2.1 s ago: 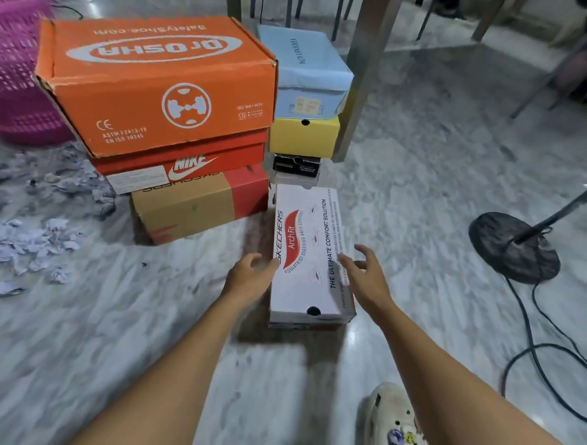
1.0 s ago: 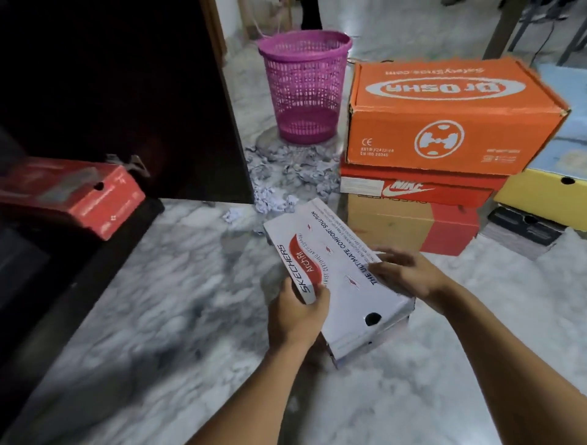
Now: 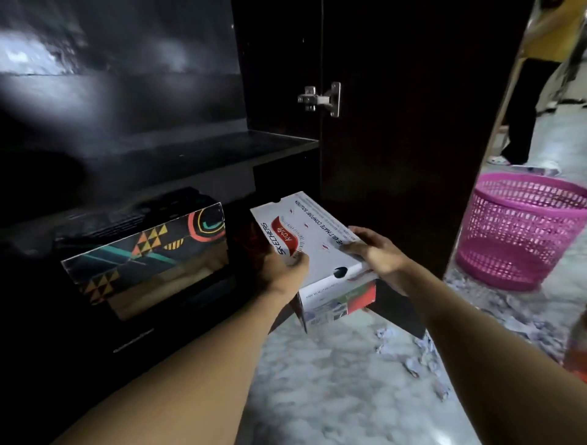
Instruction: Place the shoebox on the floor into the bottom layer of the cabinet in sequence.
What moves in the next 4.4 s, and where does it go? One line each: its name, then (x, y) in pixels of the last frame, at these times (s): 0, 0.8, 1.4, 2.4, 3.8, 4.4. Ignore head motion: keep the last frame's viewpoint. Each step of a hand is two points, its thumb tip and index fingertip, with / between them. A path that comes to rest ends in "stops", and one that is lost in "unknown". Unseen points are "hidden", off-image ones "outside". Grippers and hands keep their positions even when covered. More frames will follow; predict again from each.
white and red Skechers Arch Fit shoebox: (315, 255) (293, 245) (276, 228) (295, 232) stops
left hand: (301, 257)/(292, 253) (308, 261)/(283, 244) (290, 236)/(273, 228) (384, 267)/(374, 265) outside/(561, 429) outside
right hand: (342, 248)/(343, 233) (342, 239)/(347, 236) (298, 256)/(310, 236) (412, 294)/(411, 276) outside outside

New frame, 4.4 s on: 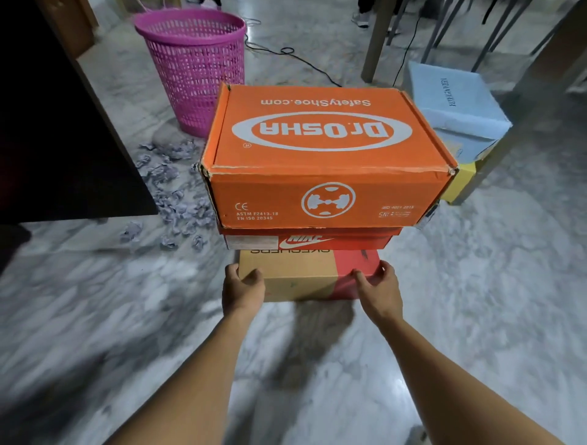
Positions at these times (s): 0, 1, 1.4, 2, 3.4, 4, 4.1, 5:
orange Dr. Osha shoebox: (326, 156) (329, 166) (325, 115) hidden hidden hidden hidden hidden
red Nike shoebox: (310, 239) (328, 253) stops
tan and red Skechers Performance shoebox: (309, 273) (313, 297) stops
left hand: (258, 269)/(242, 267) (217, 166)/(223, 192) (192, 135)/(198, 151) unknown
right hand: (356, 268)/(369, 261) (436, 177)/(433, 174) (437, 110)/(427, 116) outside unknown

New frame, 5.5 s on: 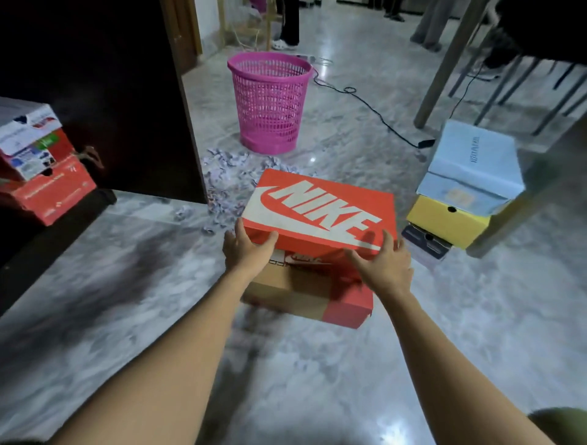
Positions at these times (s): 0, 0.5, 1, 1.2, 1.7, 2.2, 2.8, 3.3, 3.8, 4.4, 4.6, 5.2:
red Nike shoebox: (319, 218) (324, 242) (284, 226) (208, 176) outside hidden hidden hidden hidden hidden hidden hidden
tan and red Skechers Performance shoebox: (307, 294) (307, 294) (307, 294) (307, 294) (307, 294) (307, 294) (307, 294) (307, 294) (307, 294) (307, 294) (307, 294) (320, 269)
left hand: (274, 230)/(240, 216) (253, 246)/(232, 248) (210, 225)/(199, 232) (125, 173)/(116, 188) outside unknown
right hand: (347, 248)/(383, 231) (373, 263)/(406, 259) (333, 233)/(370, 215) (288, 186)/(325, 169) (45, 0)/outside outside unknown

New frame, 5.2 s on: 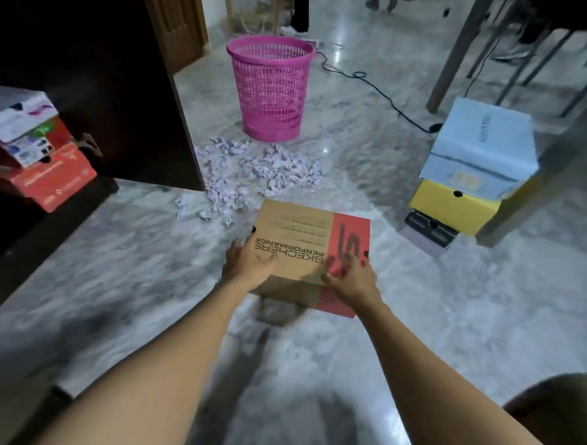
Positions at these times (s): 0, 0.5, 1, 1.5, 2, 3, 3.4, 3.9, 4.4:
tan and red Skechers Performance shoebox: (310, 255) (300, 263) (286, 267) (199, 202) hidden hidden hidden hidden hidden
left hand: (282, 253)/(264, 234) (264, 273)/(234, 259) (258, 280)/(239, 274) (177, 216)/(152, 218) outside unknown
right hand: (322, 270)/(350, 249) (322, 300)/(364, 273) (315, 295)/(348, 271) (254, 223)/(294, 189) outside unknown

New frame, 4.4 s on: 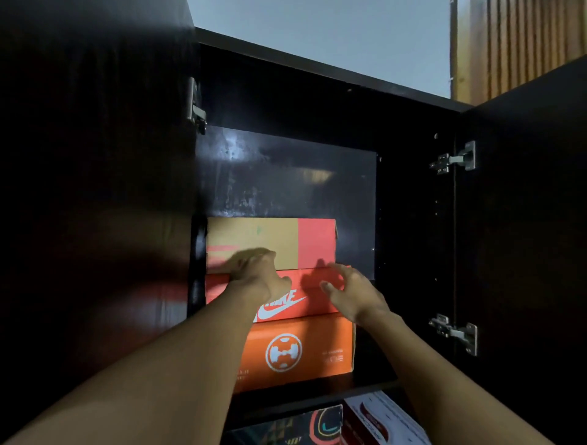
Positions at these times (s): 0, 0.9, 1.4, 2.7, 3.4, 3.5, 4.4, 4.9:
left hand: (287, 276)/(271, 252) outside unknown

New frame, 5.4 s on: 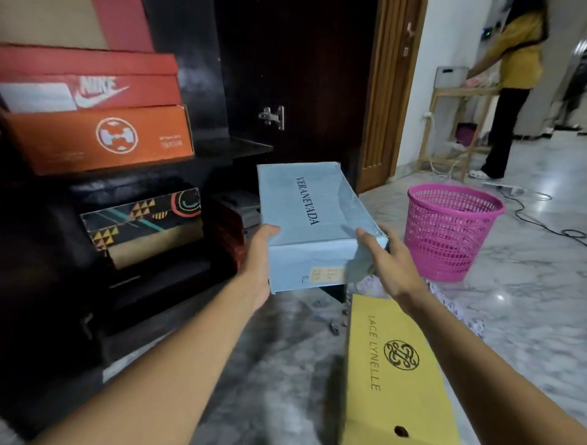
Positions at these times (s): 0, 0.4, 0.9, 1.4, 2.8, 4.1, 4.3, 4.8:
light blue Veranevada shoebox: (316, 225) (268, 146) (262, 142) (247, 137) (228, 135) stops
yellow Lace Lynelle shoebox: (396, 372) (396, 372) (396, 372) (396, 372) (396, 372) (378, 361) (367, 334) (288, 242)
left hand: (285, 229)/(292, 237) (241, 126)/(240, 138) (246, 119)/(248, 137) (243, 105)/(227, 126) (296, 174)/(295, 174) (355, 360)/(356, 359) (352, 339)/(347, 322) (284, 246)/(282, 248)
right hand: (360, 230)/(362, 223) (305, 134)/(329, 132) (284, 140)/(306, 127) (251, 151)/(264, 136) (306, 192)/(314, 187) (402, 381)/(427, 372) (400, 356)/(419, 344) (346, 243)/(355, 232)

